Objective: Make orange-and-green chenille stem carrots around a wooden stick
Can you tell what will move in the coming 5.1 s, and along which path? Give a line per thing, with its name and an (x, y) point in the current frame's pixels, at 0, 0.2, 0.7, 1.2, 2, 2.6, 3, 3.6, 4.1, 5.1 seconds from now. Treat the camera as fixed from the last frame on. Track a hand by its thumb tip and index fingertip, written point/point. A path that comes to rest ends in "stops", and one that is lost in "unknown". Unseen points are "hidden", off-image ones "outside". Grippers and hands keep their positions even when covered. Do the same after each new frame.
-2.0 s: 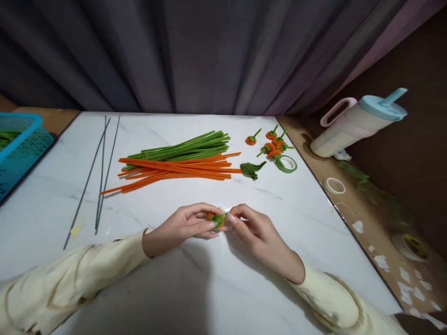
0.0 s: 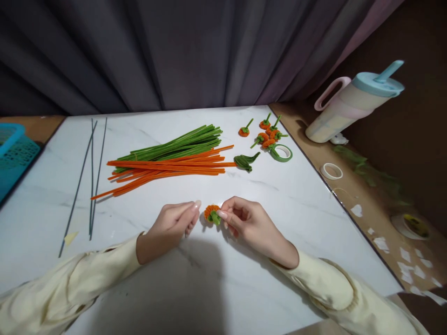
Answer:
small orange-and-green chenille carrot: (212, 215) (211, 219) (208, 225) (206, 225) (205, 229) (207, 234) (205, 231) (207, 220) stops
left hand: (202, 206)/(194, 225) (209, 210)/(197, 232) (205, 214)/(199, 229) (204, 231)/(218, 217) (204, 231)/(209, 229) (198, 242)/(206, 231) (200, 237)/(207, 229) (203, 222)/(207, 215) (201, 220)/(203, 216) (196, 217)/(204, 214)
right hand: (216, 211)/(221, 219) (213, 214)/(219, 223) (217, 211)/(216, 223) (215, 222)/(216, 227) (208, 238)/(208, 233) (209, 238)/(212, 236) (207, 239)/(210, 233) (212, 217)/(210, 226) (212, 226)/(211, 217) (216, 230)/(204, 218)

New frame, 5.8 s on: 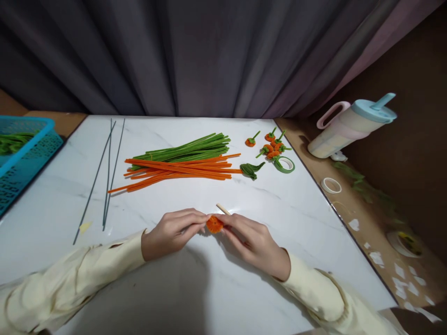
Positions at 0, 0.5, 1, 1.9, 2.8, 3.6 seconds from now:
small orange-and-green chenille carrot: (214, 224) (214, 222) (213, 227) (210, 223) (214, 215) (304, 143)
left hand: (202, 223)/(212, 221) (209, 225)/(211, 217) (207, 233)/(213, 228) (212, 226)/(218, 217) (208, 206)/(219, 203) (210, 207)/(214, 217)
right hand: (226, 230)/(214, 218) (224, 232)/(214, 220) (224, 229)/(213, 228) (225, 222)/(220, 213) (235, 215)/(227, 217) (311, 129)/(316, 140)

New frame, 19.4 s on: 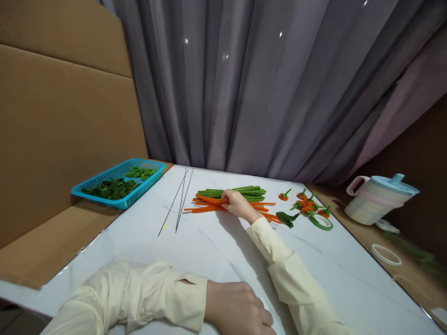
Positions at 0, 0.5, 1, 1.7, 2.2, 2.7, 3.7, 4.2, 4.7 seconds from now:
orange chenille stem: hidden hidden (237, 203) (240, 178) (265, 255) (271, 258) (279, 282) (306, 261) (276, 278)
orange chenille stem: hidden hidden (237, 201) (242, 177) (266, 255) (272, 258) (196, 186) (221, 213) hidden
left hand: outside outside/(256, 334) (257, 334)/(256, 334) (262, 333)/(256, 330) outside/(255, 328) (250, 264)/(246, 277) (210, 173)/(207, 180) (213, 218)/(236, 223) (250, 255)/(245, 265)
right hand: (223, 203)/(223, 201) (224, 204)/(224, 206) (233, 204)/(225, 206) (240, 180)/(231, 175) (260, 254)/(244, 237) (255, 241)/(254, 247) (261, 243)/(259, 235) (286, 233)/(279, 230) (260, 251)/(272, 279)

